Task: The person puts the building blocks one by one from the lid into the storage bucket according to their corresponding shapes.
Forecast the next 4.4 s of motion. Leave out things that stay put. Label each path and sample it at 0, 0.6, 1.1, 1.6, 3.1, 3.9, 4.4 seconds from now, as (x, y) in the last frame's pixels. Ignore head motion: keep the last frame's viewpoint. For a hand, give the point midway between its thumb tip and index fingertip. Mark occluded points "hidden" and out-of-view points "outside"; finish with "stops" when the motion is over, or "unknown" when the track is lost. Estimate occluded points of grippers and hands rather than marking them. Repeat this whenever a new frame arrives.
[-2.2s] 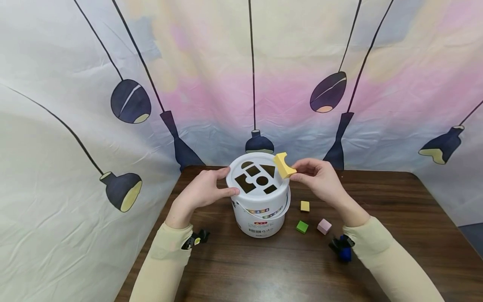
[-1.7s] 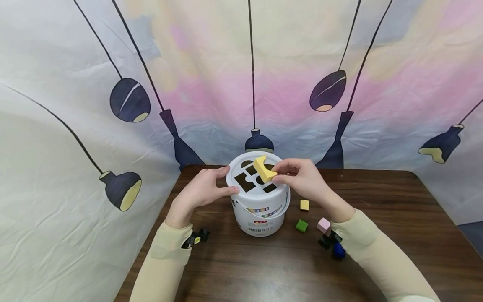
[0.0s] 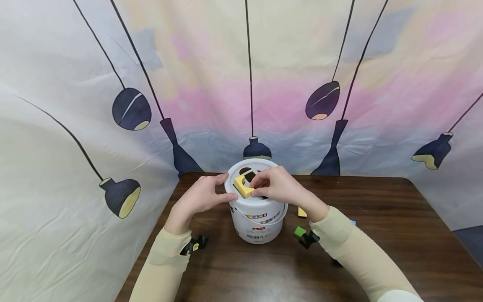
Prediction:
right hand: (244, 193) (249, 191) (297, 181) (335, 209) (334, 249) (325, 247) (323, 249)

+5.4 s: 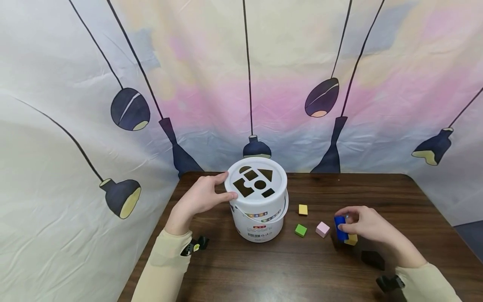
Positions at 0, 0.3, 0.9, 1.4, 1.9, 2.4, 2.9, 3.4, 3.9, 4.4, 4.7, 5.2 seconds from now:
blue cylinder block: (341, 228) (337, 218) (298, 176) (263, 176) (262, 178) (262, 179) (260, 184) hidden hidden hidden hidden hidden
right hand: (332, 224) (328, 213) (292, 173) (257, 173) (254, 177) (254, 177) (255, 177) (272, 169) (308, 172) (333, 188) (338, 202) (343, 229)

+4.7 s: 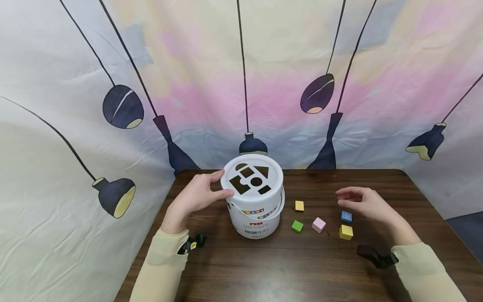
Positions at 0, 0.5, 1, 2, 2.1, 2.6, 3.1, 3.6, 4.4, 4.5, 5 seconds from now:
yellow cube block: (346, 232) (346, 232) (346, 232) (345, 222) (344, 221) (332, 199) (291, 169) (270, 167) (253, 166) (250, 167) (248, 169)
right hand: (333, 199) (338, 225) (341, 236) (340, 225) (339, 223) (326, 199) (287, 169) (265, 166) (247, 166) (244, 166) (241, 168)

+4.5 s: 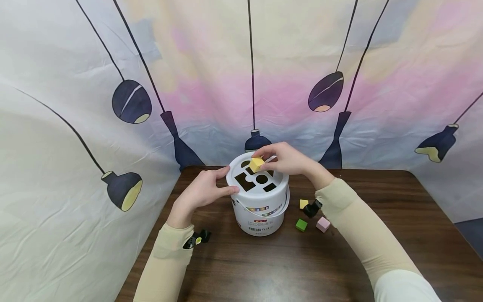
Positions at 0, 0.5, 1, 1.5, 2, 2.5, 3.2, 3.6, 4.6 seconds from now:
right hand: (250, 163) (246, 166) (246, 167) (248, 167) (273, 159) (316, 173) (330, 209) (322, 219) (317, 225)

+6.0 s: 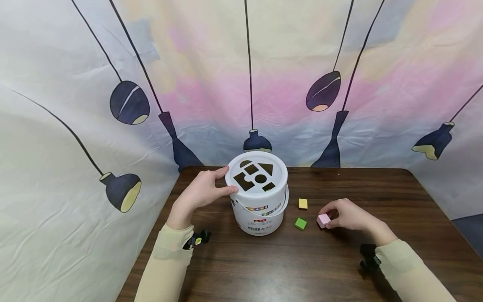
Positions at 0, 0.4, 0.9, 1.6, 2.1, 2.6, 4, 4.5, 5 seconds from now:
pink cube block: (323, 221) (323, 218) (323, 215) (324, 195) (319, 176) (298, 166) (253, 165) stops
right hand: (318, 223) (317, 220) (318, 216) (319, 196) (314, 177) (291, 165) (245, 164) stops

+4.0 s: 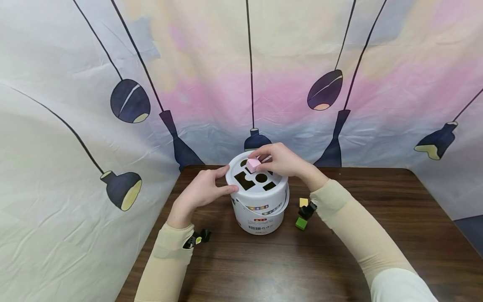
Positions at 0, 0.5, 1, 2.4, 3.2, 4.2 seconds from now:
right hand: (246, 164) (246, 165) (246, 166) (284, 161) (344, 209) (367, 245)

